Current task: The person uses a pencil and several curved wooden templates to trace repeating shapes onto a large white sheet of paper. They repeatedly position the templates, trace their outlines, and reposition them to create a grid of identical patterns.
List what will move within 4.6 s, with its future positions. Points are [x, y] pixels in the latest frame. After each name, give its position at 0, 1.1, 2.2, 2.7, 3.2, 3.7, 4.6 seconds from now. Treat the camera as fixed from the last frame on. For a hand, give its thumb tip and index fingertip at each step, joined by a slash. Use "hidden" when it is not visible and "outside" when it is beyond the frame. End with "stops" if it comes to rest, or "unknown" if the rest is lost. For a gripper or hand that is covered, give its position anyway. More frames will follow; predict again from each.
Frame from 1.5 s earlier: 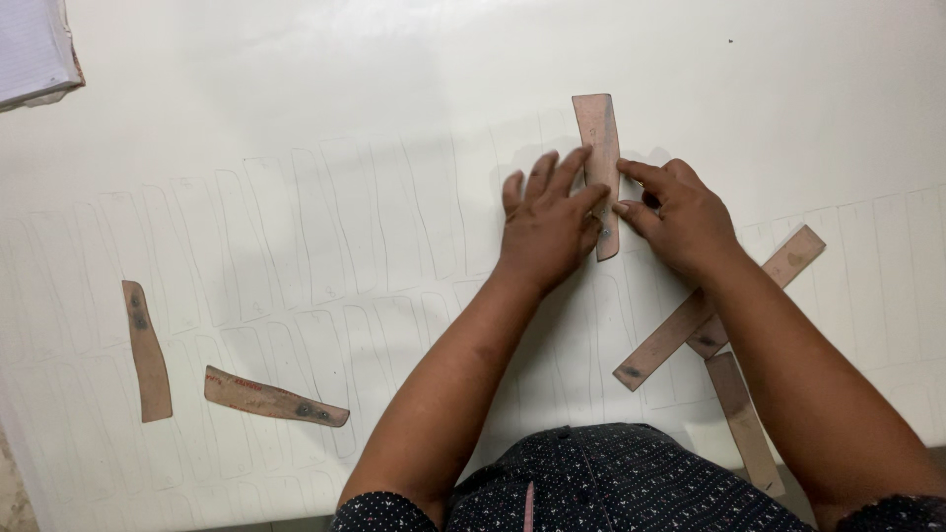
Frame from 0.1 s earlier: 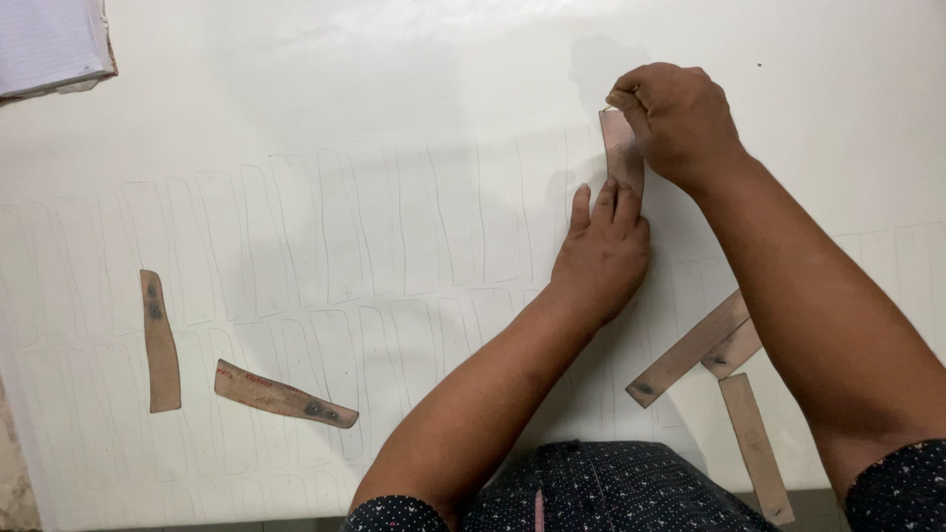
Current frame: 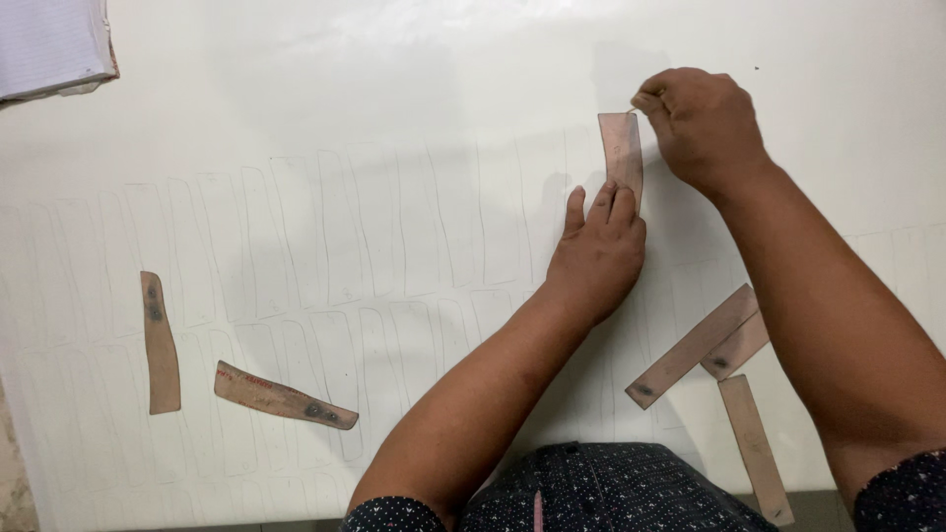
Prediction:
curved wooden template: [622, 171] [624, 193] [624, 194] [624, 194] stops
thin yellow pencil: [640, 103] [635, 281] [641, 236] [646, 258] [623, 285] [604, 307] hidden
left hand: [621, 241]/[622, 235] [613, 255]/[621, 211] [607, 203]/[618, 210] [605, 206]/[616, 216] [585, 272]/[599, 239] [431, 304]/[419, 278] [510, 286]/[496, 250]
right hand: [635, 93]/[641, 95] [635, 288]/[637, 278] [641, 237]/[645, 232] [645, 261]/[648, 256] [658, 257]/[645, 247] [598, 313]/[600, 300] [595, 317]/[596, 305]

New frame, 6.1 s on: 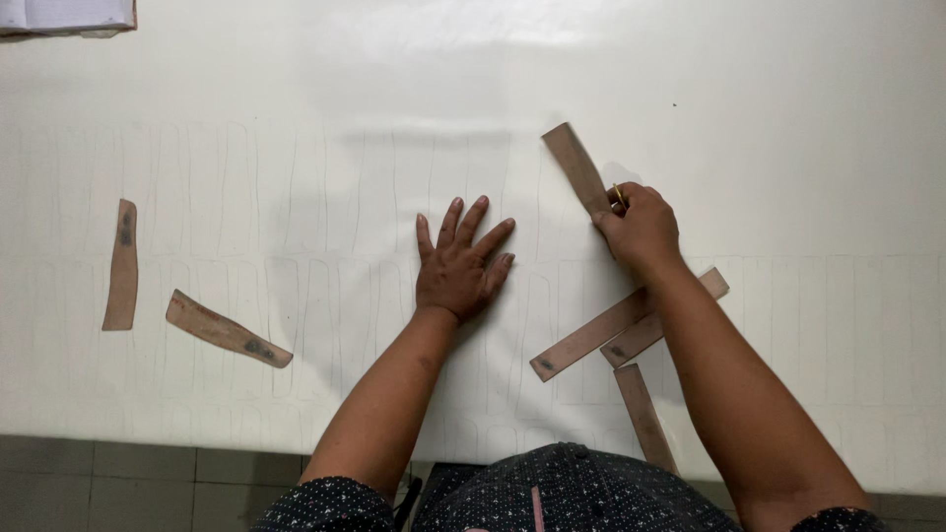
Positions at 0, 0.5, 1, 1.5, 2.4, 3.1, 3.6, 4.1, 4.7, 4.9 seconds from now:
curved wooden template: [581, 177] [643, 188] [618, 182] [591, 186] [588, 191] [588, 191] [587, 190] [587, 185] [586, 177] [586, 176]
thin yellow pencil: [618, 195] hidden hidden hidden hidden hidden hidden [589, 203] [582, 180] [597, 108]
left hand: [508, 259]/[509, 224] [506, 258]/[506, 224] [525, 246]/[517, 225] [573, 245]/[574, 208] [558, 234]/[573, 214] [572, 248]/[571, 215] [569, 246]/[572, 217] [614, 300]/[616, 267] [613, 273]/[610, 249] [608, 229]/[600, 230]
right hand: [598, 214]/[613, 196] [644, 241]/[672, 208] [606, 233]/[641, 194] [602, 245]/[607, 194] [594, 255]/[605, 202] [593, 256]/[605, 204] [595, 255]/[605, 204] [576, 213]/[579, 217] [571, 193]/[575, 196] [577, 114]/[581, 120]

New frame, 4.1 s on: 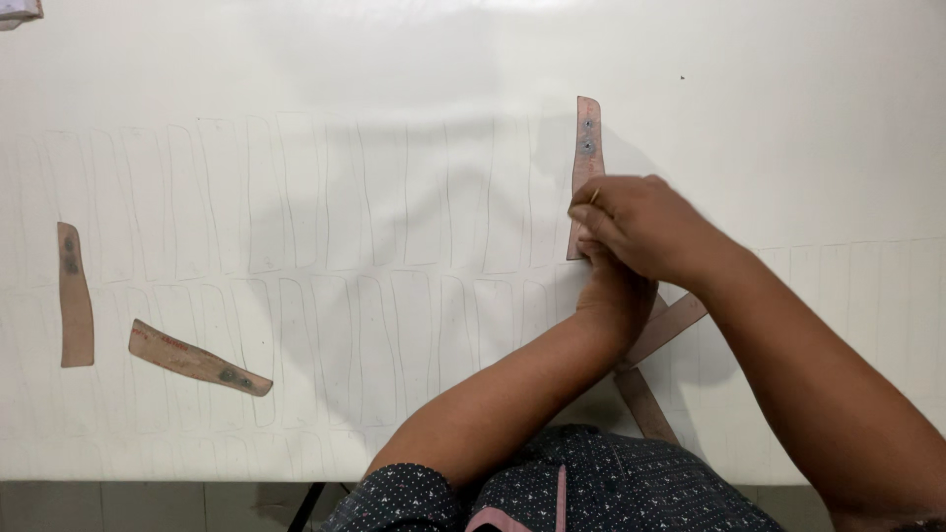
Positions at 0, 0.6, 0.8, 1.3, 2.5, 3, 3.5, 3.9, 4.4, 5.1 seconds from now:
curved wooden template: [588, 170] [587, 161] [588, 164] [589, 166] [590, 179] [590, 178] [590, 177] [587, 178] [604, 172] [629, 162]
thin yellow pencil: [593, 197] [583, 167] [599, 83] [613, 86] [640, 171] [625, 139] [630, 108] [650, 122] [644, 233] [660, 196]
left hand: [622, 296]/[623, 259] [620, 266]/[616, 239] [614, 222]/[606, 222] [598, 220]/[596, 199] [588, 237]/[587, 207] [589, 238]/[588, 205] [588, 237]/[587, 205] [583, 233]/[581, 201] [603, 209]/[572, 185] [615, 230]/[606, 161]
right hand: [579, 210]/[581, 213] [571, 184]/[576, 186] [575, 91]/[580, 97] [592, 86]/[594, 92] [630, 173]/[628, 170] [607, 136]/[610, 139] [609, 109]/[612, 113] [639, 139]/[623, 148] [638, 231]/[615, 224] [635, 205]/[649, 194]

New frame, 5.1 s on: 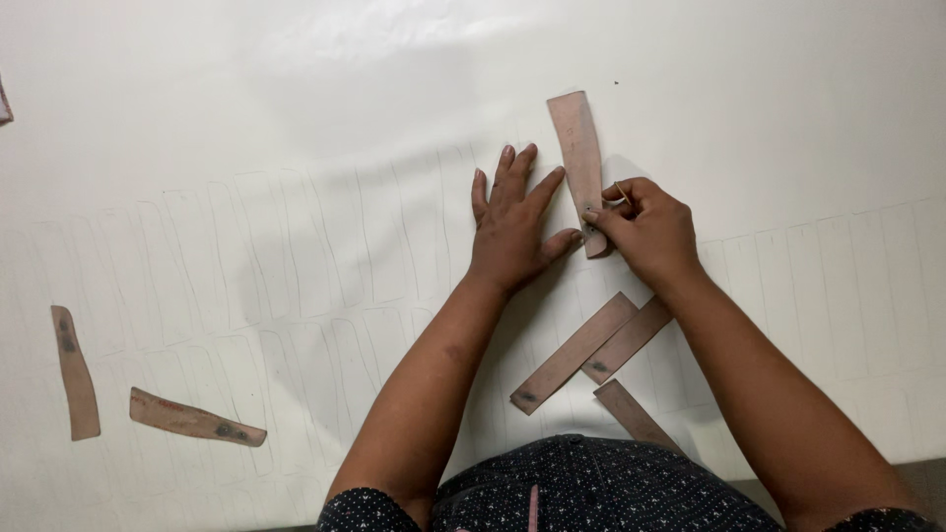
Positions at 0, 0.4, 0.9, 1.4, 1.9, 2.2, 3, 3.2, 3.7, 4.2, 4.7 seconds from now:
thin yellow pencil: [616, 201] [614, 211] [613, 210] [614, 211] [619, 171] [580, 164] [566, 85] [596, 86] [610, 223] [593, 263] [592, 256]
left hand: [578, 240]/[558, 174] [578, 241]/[559, 174] [580, 242]/[561, 176] [582, 241]/[562, 175] [588, 238]/[582, 207] [601, 248]/[578, 191] [589, 238]/[587, 230] [581, 234]/[586, 223] [578, 231]/[589, 211] [574, 236]/[582, 191] [566, 200]/[583, 202]
right hand: [592, 213]/[607, 199] [596, 223]/[600, 202] [596, 227]/[598, 202] [597, 229]/[598, 204] [607, 180]/[611, 183] [569, 178]/[573, 179] [551, 88]/[554, 87] [585, 84]/[590, 87] [613, 223]/[615, 222] [595, 268]/[598, 264] [587, 255]/[587, 247]

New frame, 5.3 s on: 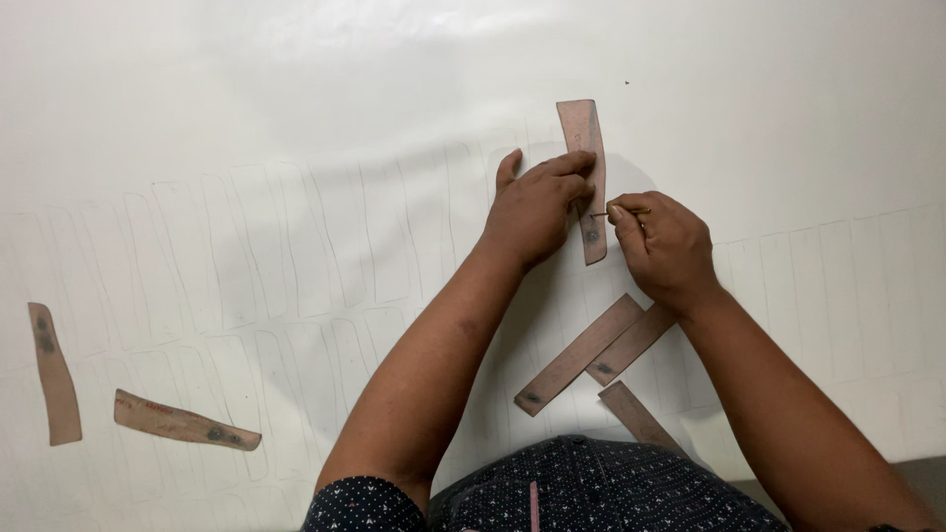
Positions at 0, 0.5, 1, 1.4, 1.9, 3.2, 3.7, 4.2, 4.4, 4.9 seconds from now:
curved wooden template: [588, 180] [589, 182] [558, 152] [618, 215] [640, 178] [633, 179] [632, 180] [623, 164] [623, 161] [629, 169]
thin yellow pencil: [612, 214] [611, 239] [669, 230] [693, 241] [675, 196] [670, 216] [665, 211] [631, 173] [625, 170] [633, 79]
left hand: [579, 196]/[588, 201] [580, 201]/[585, 202] [555, 206]/[526, 165] [570, 199]/[574, 199] [616, 231]/[612, 181] [615, 235]/[609, 183] [614, 238]/[620, 210] [641, 256]/[624, 212] [643, 257]/[632, 226] [635, 241]/[630, 228]
right hand: [614, 210]/[614, 208] [608, 243]/[607, 238] [668, 241]/[650, 241] [680, 207]/[652, 223] [643, 211]/[654, 205] [646, 225]/[646, 203] [645, 224]/[648, 205] [620, 183]/[621, 186] [610, 176]/[617, 177] [617, 78]/[619, 76]

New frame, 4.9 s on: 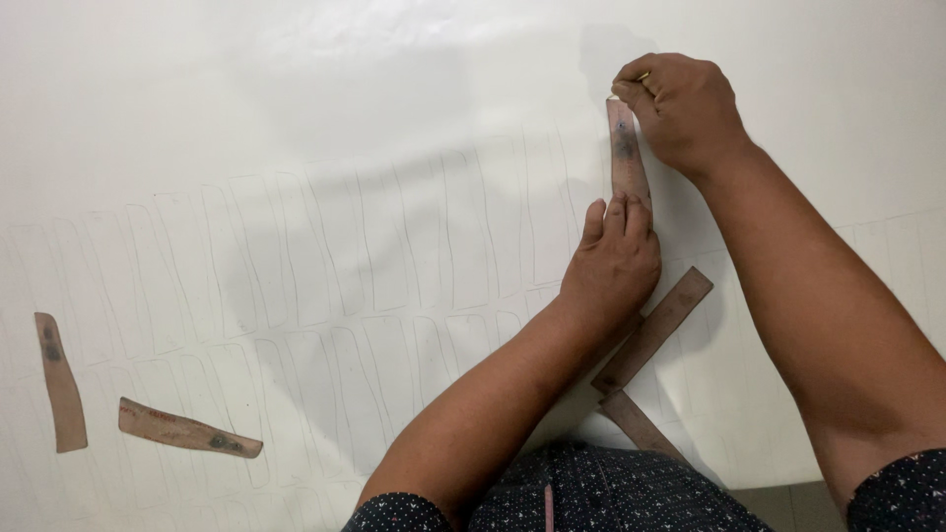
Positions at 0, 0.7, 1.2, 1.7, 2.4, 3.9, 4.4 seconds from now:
thin yellow pencil: [633, 83] [668, 261] [637, 271] [642, 185] [659, 123] hidden hidden
left hand: [638, 246]/[633, 232] [620, 232]/[628, 225] [617, 216]/[627, 203] [609, 196]/[623, 185] [623, 213]/[623, 183] [462, 370]/[443, 334] [349, 310]/[325, 287]
right hand: [616, 82]/[619, 80] [674, 266]/[673, 262] [638, 277]/[635, 268] [649, 189]/[649, 186] [652, 121]/[644, 117] unknown

